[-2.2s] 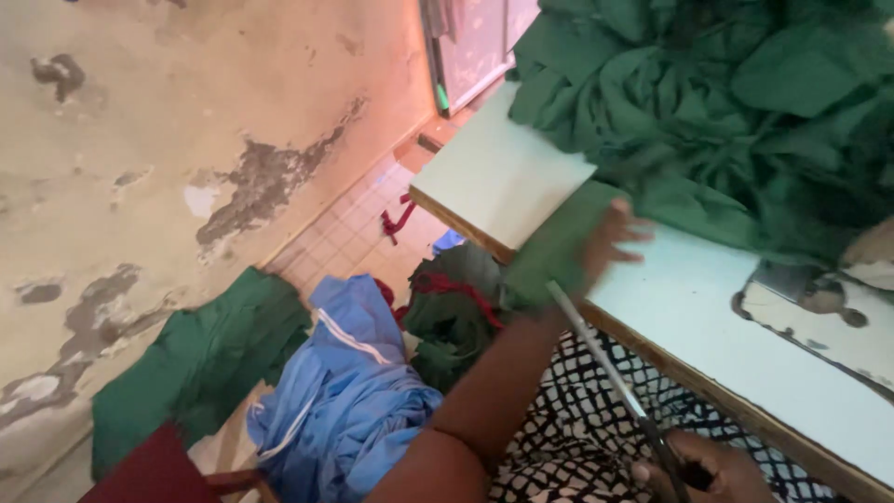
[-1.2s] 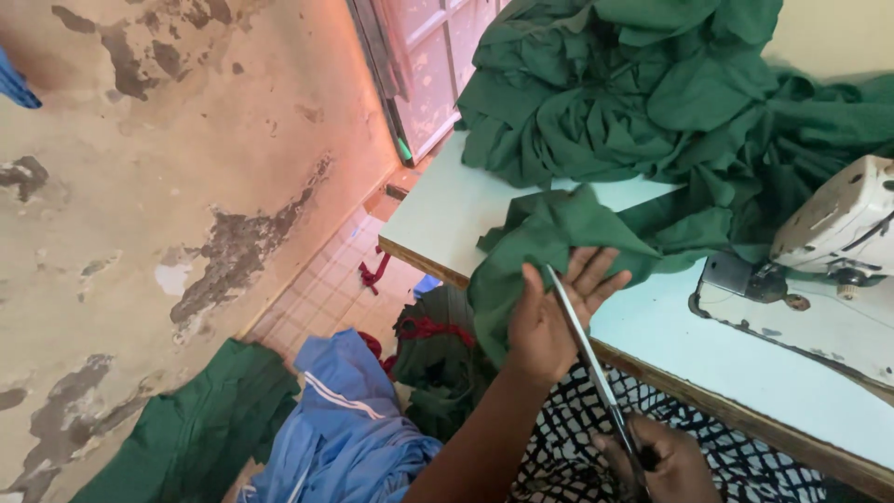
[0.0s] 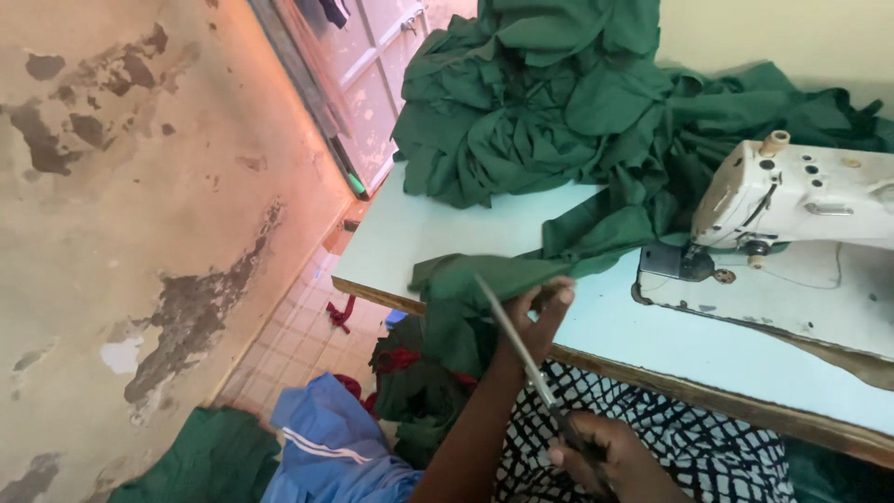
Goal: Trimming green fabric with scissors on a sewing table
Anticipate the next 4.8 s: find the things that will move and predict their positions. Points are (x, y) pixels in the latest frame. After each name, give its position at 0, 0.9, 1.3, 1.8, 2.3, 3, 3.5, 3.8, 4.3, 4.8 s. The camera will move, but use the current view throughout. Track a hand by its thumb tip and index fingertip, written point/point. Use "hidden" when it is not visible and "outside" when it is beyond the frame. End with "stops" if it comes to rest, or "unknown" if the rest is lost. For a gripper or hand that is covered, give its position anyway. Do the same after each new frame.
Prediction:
large scissors with black handles: (542, 388) (542, 385) (557, 378) (564, 370) (567, 379) (521, 401) (528, 385) (538, 387) (538, 383) (543, 376)
bunch of green fabric pieces: (482, 293) (466, 255) (491, 267) (481, 269) (477, 276) (426, 308) (452, 263) (472, 282) (474, 286) (451, 281)
left hand: (560, 289)/(570, 296) (429, 276)/(482, 279) (456, 281)/(523, 288) (498, 275)/(517, 273) (493, 313)/(517, 314) (445, 279)/(466, 269) (395, 290)/(448, 302) (423, 295)/(486, 305) (439, 301)/(490, 290) (436, 313)/(497, 268)
right hand: (548, 441)/(571, 451) (555, 450)/(560, 453) (558, 440)/(586, 456) (560, 438)/(581, 447) (578, 443)/(577, 467) (538, 468)/(575, 465) (547, 462)/(563, 458) (546, 461)/(582, 454) (548, 445)/(579, 448) (557, 456)/(564, 446)

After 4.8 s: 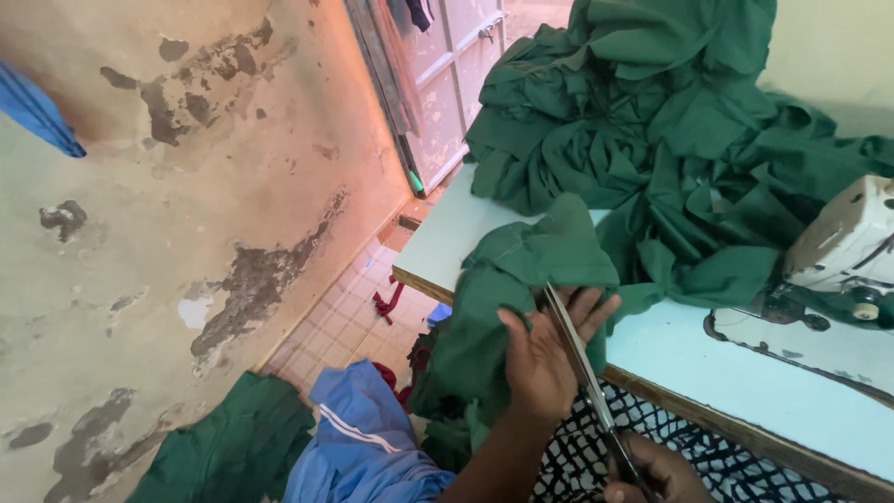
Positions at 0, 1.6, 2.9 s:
large scissors with black handles: (595, 400) (560, 421) (602, 400)
bunch of green fabric pieces: (520, 286) (505, 318) (536, 279)
left hand: (501, 315)/(569, 279) (529, 305)/(563, 325) (514, 313)/(578, 300)
right hand: (601, 484)/(610, 476) (581, 499)/(612, 490) (604, 471)/(606, 468)

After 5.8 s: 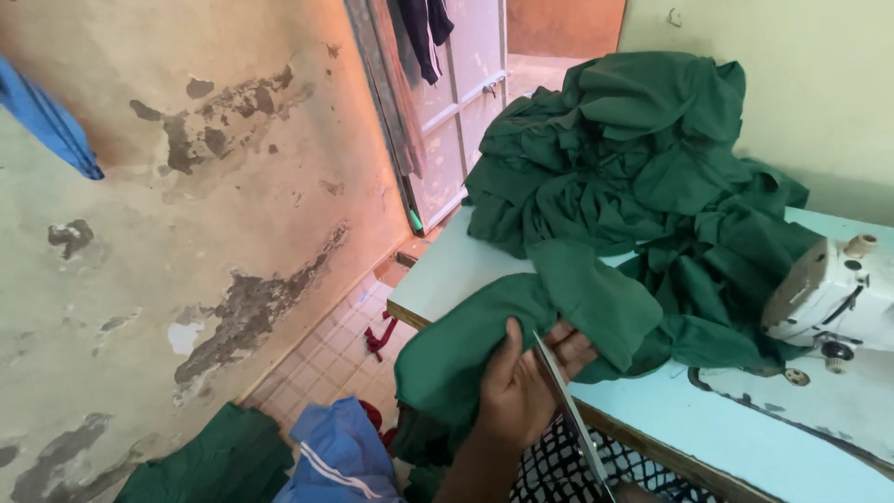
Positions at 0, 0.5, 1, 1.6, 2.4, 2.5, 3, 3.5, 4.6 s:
large scissors with black handles: hidden hidden (609, 421) (609, 437) (562, 479) (569, 480) (593, 464) (612, 471) (628, 443)
bunch of green fabric pieces: (517, 314) (517, 311) (526, 311) (519, 313) (490, 358) (471, 335) (542, 308) (556, 324) (531, 321)
left hand: (509, 324)/(572, 304) (494, 315)/(564, 301) (516, 334)/(557, 290) (494, 343)/(547, 310) (518, 337)/(543, 345) (492, 314)/(514, 312) (495, 324)/(560, 331) (530, 348)/(608, 340) (510, 351)/(582, 321)

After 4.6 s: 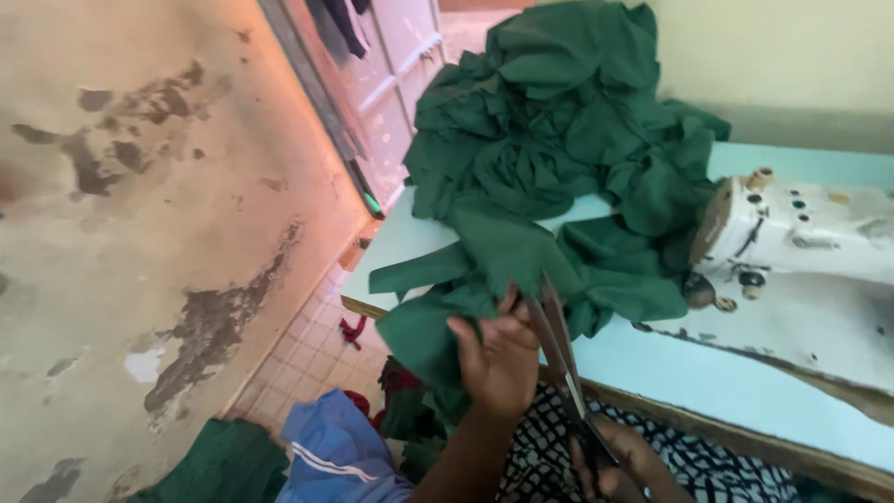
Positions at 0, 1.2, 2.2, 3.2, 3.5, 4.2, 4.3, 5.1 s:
large scissors with black handles: (571, 387) (530, 414) (554, 389) (555, 389) (563, 386) (479, 426) (480, 426) (540, 407)
bunch of green fabric pieces: (468, 291) (386, 289) (489, 290) (489, 277) (484, 299) (418, 348) (406, 347) (480, 274)
left hand: (453, 323)/(515, 283) (367, 281)/(366, 260) (476, 306)/(558, 293) (463, 319)/(550, 283) (524, 348)/(516, 337) (421, 328)/(453, 336) (412, 317)/(434, 320) (419, 307)/(506, 289)
right hand: (598, 451)/(573, 461) (553, 453)/(595, 450) (558, 447)/(589, 456) (565, 467)/(573, 461) (566, 461)/(568, 465) (502, 498)/(538, 471) (502, 497)/(540, 474) (558, 474)/(555, 474)

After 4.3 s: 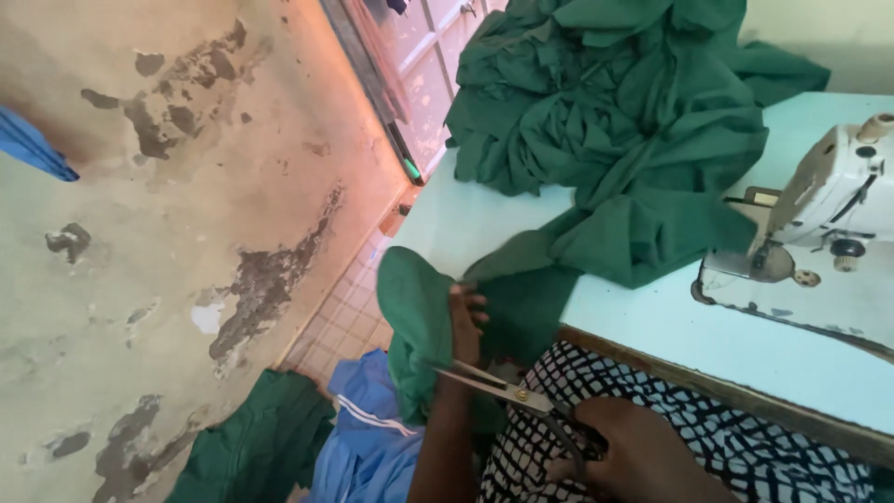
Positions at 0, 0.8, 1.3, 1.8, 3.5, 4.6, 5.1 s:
large scissors with black handles: (522, 397) (587, 381) (588, 377) (592, 370) (548, 382) (558, 382) (577, 378)
bunch of green fabric pieces: (447, 314) (529, 242) (527, 250) (516, 251) (509, 276) (435, 249) (500, 251)
left hand: (453, 285)/(476, 288) (464, 274)/(556, 258) (485, 275)/(568, 271) (480, 287)/(533, 239) (505, 289)/(544, 289) (421, 272)/(442, 248) (462, 277)/(515, 260)
right hand: (544, 467)/(584, 447) (604, 449)/(600, 449) (585, 430)/(613, 442) (601, 438)/(600, 438) (558, 462)/(594, 449) (566, 449)/(583, 435) (590, 445)/(603, 449)

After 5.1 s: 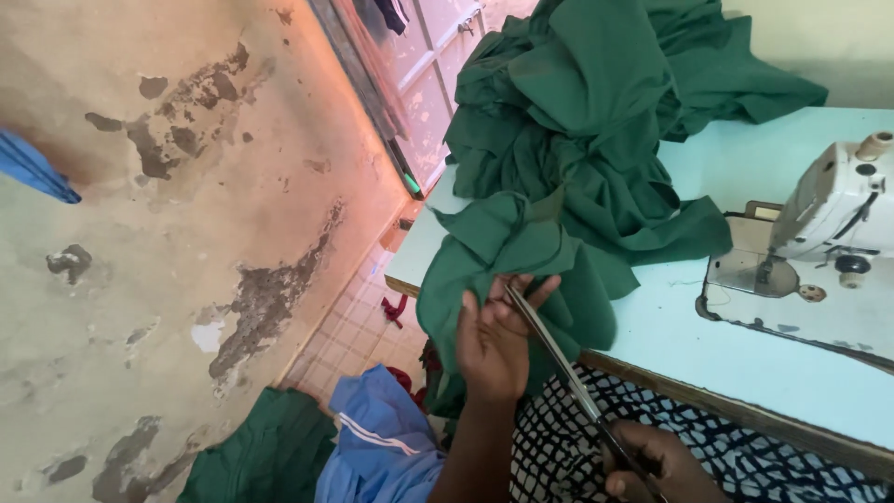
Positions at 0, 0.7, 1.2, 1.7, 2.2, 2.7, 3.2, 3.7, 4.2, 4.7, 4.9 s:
large scissors with black handles: (581, 395) (575, 393) (568, 393) (571, 390) (564, 399) (574, 395) (584, 379) (567, 394) (593, 362) (571, 278) (590, 268)
bunch of green fabric pieces: (500, 268) (489, 275) (405, 281) (358, 346) (465, 278) (509, 272) (436, 267) (344, 318) (408, 324) (515, 387) (532, 396)
left hand: (463, 295)/(516, 277) (493, 295)/(488, 271) (430, 323)/(415, 303) (334, 320)/(364, 349) (427, 302)/(474, 298) (480, 309)/(536, 285) (447, 311)/(436, 284) (341, 303)/(336, 298) (391, 334)/(399, 309) (447, 400)/(471, 375) (442, 421)/(462, 392)
right hand: (596, 464)/(610, 468) (581, 463)/(605, 458) (583, 468)/(591, 453) (579, 462)/(594, 459) (578, 480)/(587, 467) (577, 473)/(597, 458) (587, 446)/(618, 457) (577, 448)/(595, 458) (591, 435)/(609, 429) (587, 359)/(567, 345) (589, 347)/(572, 328)

